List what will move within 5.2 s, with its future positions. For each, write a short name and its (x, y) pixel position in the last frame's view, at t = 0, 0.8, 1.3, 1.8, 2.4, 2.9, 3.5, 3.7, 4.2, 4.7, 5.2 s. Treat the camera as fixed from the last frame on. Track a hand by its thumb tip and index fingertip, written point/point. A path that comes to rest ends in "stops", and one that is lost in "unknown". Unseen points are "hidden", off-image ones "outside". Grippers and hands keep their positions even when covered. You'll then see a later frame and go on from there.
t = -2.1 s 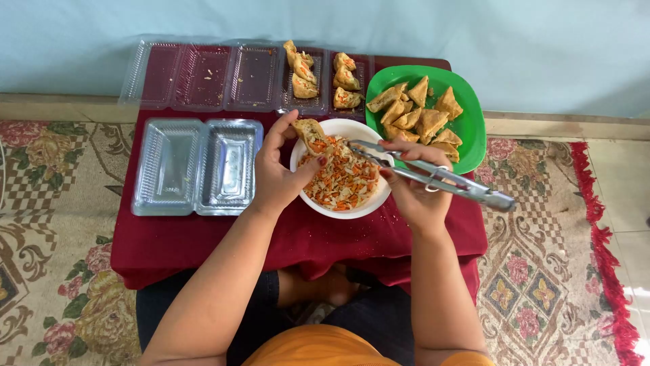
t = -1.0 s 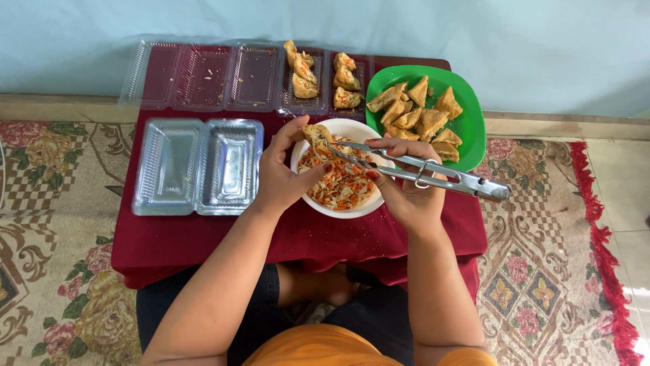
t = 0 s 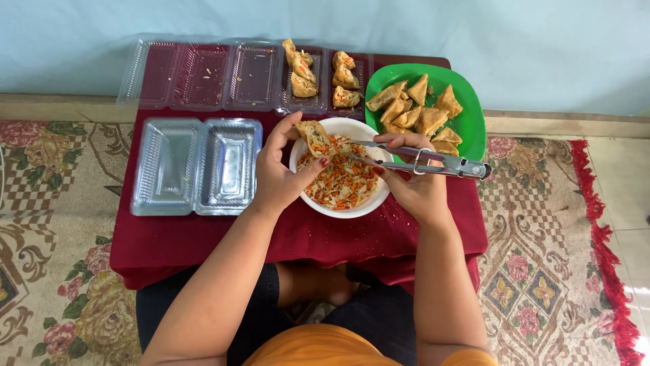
metal tongs: (414, 160) (421, 151) (414, 170) (408, 172) (418, 165) (408, 160) (445, 135) (435, 132) (426, 138) (456, 125) (421, 112)
right hand: (372, 163)/(392, 146) (369, 155)/(397, 136) (356, 172)/(380, 156) (350, 167)/(372, 155) (361, 161)/(385, 147) (358, 158)/(377, 147) (399, 154)/(421, 127) (395, 148)/(411, 120) (387, 159)/(399, 135) (412, 138)/(433, 117) (371, 141)/(385, 115)

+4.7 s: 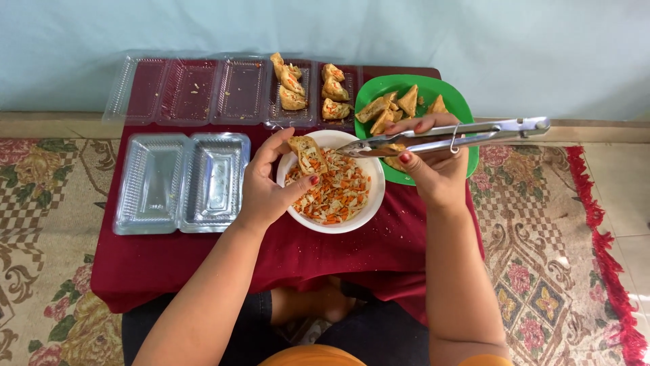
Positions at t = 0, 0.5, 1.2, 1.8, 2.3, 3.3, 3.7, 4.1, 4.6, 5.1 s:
metal tongs: (443, 137) (405, 125) (410, 137) (415, 131) (410, 135) (426, 106) (418, 112) (428, 124) (413, 146) (407, 150)
golden fried triangular pocket: (307, 155) (302, 152) (306, 154) (308, 154) (306, 155) (300, 154) (300, 130) (306, 139) (305, 147) (308, 146)
left hand: (320, 180)/(293, 133) (319, 180)/(294, 131) (325, 182)/(300, 134) (322, 182)/(297, 135) (323, 183)/(298, 134) (316, 178)/(282, 130) (315, 154)/(289, 101) (319, 169)/(292, 130) (321, 166)/(289, 141) (312, 161)/(298, 143)
right hand: (398, 151)/(419, 129) (355, 156)/(369, 128) (361, 162)/(373, 137) (364, 153)/(384, 127) (360, 156)/(378, 131) (387, 118)/(403, 96) (373, 130)/(392, 104) (383, 136)/(409, 110) (367, 156)/(393, 133) (361, 155)/(387, 135)

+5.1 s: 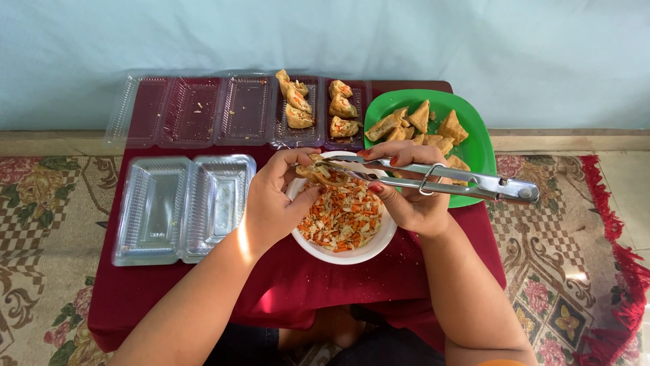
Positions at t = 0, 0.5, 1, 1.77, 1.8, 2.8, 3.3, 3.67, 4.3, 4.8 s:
metal tongs: (427, 178) (450, 175) (441, 177) (432, 181) (428, 181) (471, 149) (417, 148) (433, 144) (442, 156) (448, 153)
left hand: (322, 187)/(307, 169) (318, 189)/(308, 171) (322, 191)/(311, 174) (321, 191)/(321, 162) (320, 191)/(321, 161) (321, 186)/(323, 174) (314, 180)/(307, 151) (314, 183)/(308, 150) (312, 185)/(313, 157) (317, 185)/(320, 167)
right hand: (376, 183)/(404, 161) (391, 188)/(420, 162) (383, 191)/(409, 167) (375, 195)/(400, 170) (371, 196)/(394, 172) (415, 175)/(439, 141) (375, 180)/(384, 151) (386, 173)/(397, 148) (388, 177)/(409, 151) (393, 175)/(414, 149)

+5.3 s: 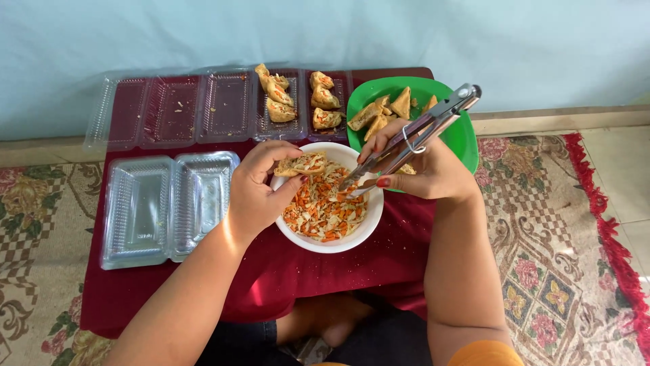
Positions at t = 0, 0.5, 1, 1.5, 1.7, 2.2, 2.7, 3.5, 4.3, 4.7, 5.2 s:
metal tongs: (409, 139) (412, 145) (422, 141) (422, 138) (426, 137) (434, 133) (437, 141) (424, 199) (351, 211) (414, 197) (399, 202)
golden fried triangular pocket: (300, 166) (300, 165) (301, 166) (299, 168) (302, 168) (304, 170) (287, 157) (288, 189) (276, 181) stops
left hand: (298, 173)/(299, 153) (299, 176)/(296, 154) (301, 176)/(297, 152) (304, 178)/(297, 156) (303, 177)/(299, 163) (302, 179)/(302, 169) (287, 175)/(279, 142) (292, 198)/(270, 178) (285, 193)/(251, 172) stops
right hand: (375, 181)/(377, 150) (372, 182)/(374, 157) (378, 179)/(384, 156) (372, 163)/(390, 135) (378, 161)/(395, 134) (387, 160)/(405, 129) (386, 176)/(401, 142) (373, 210)/(396, 184) (315, 224)/(318, 204) (371, 222)/(370, 196) (351, 219)/(364, 196)

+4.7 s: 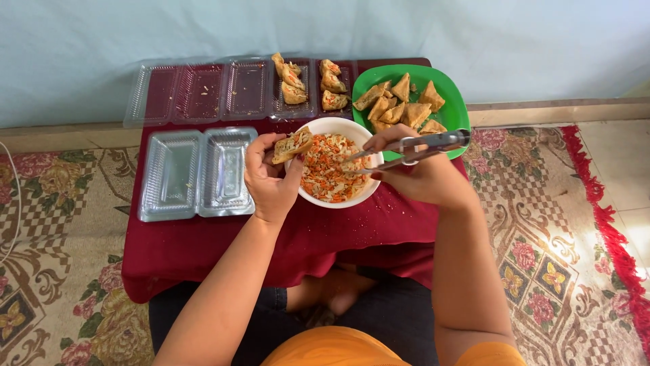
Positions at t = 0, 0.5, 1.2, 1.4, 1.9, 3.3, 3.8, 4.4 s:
metal tongs: (406, 150) (395, 159) (409, 133) (379, 141) (418, 159) (401, 133) stops
left hand: (299, 157)/(272, 138) (298, 156)/(269, 136) (301, 157)/(277, 138) (298, 160)/(284, 142) (298, 161)/(292, 154) (298, 163)/(286, 143) stops
right hand: (371, 174)/(370, 151) (354, 175)/(365, 154) (373, 151)/(381, 127) (348, 162)/(351, 142) (386, 166)/(402, 149) (366, 149)/(380, 128) (370, 149)/(385, 127) (371, 143)/(384, 126)

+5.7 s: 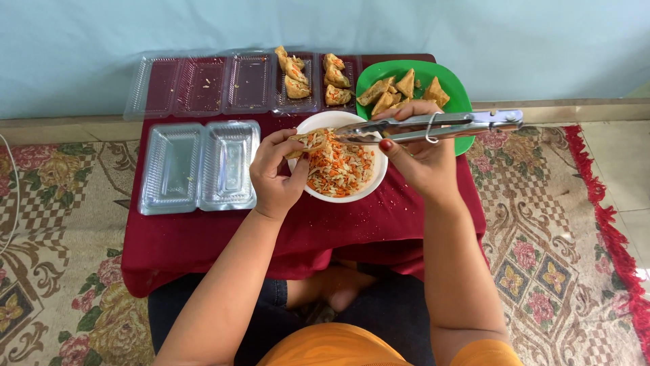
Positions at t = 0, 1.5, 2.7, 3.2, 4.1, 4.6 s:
metal tongs: (429, 126) (398, 130) (422, 161) (422, 165) (403, 81) (394, 103)
right hand: (380, 140)/(401, 118) (347, 144)/(365, 124) (389, 166)/(410, 151) (393, 174)/(409, 156) (378, 101)/(381, 81) (353, 132)/(366, 101)

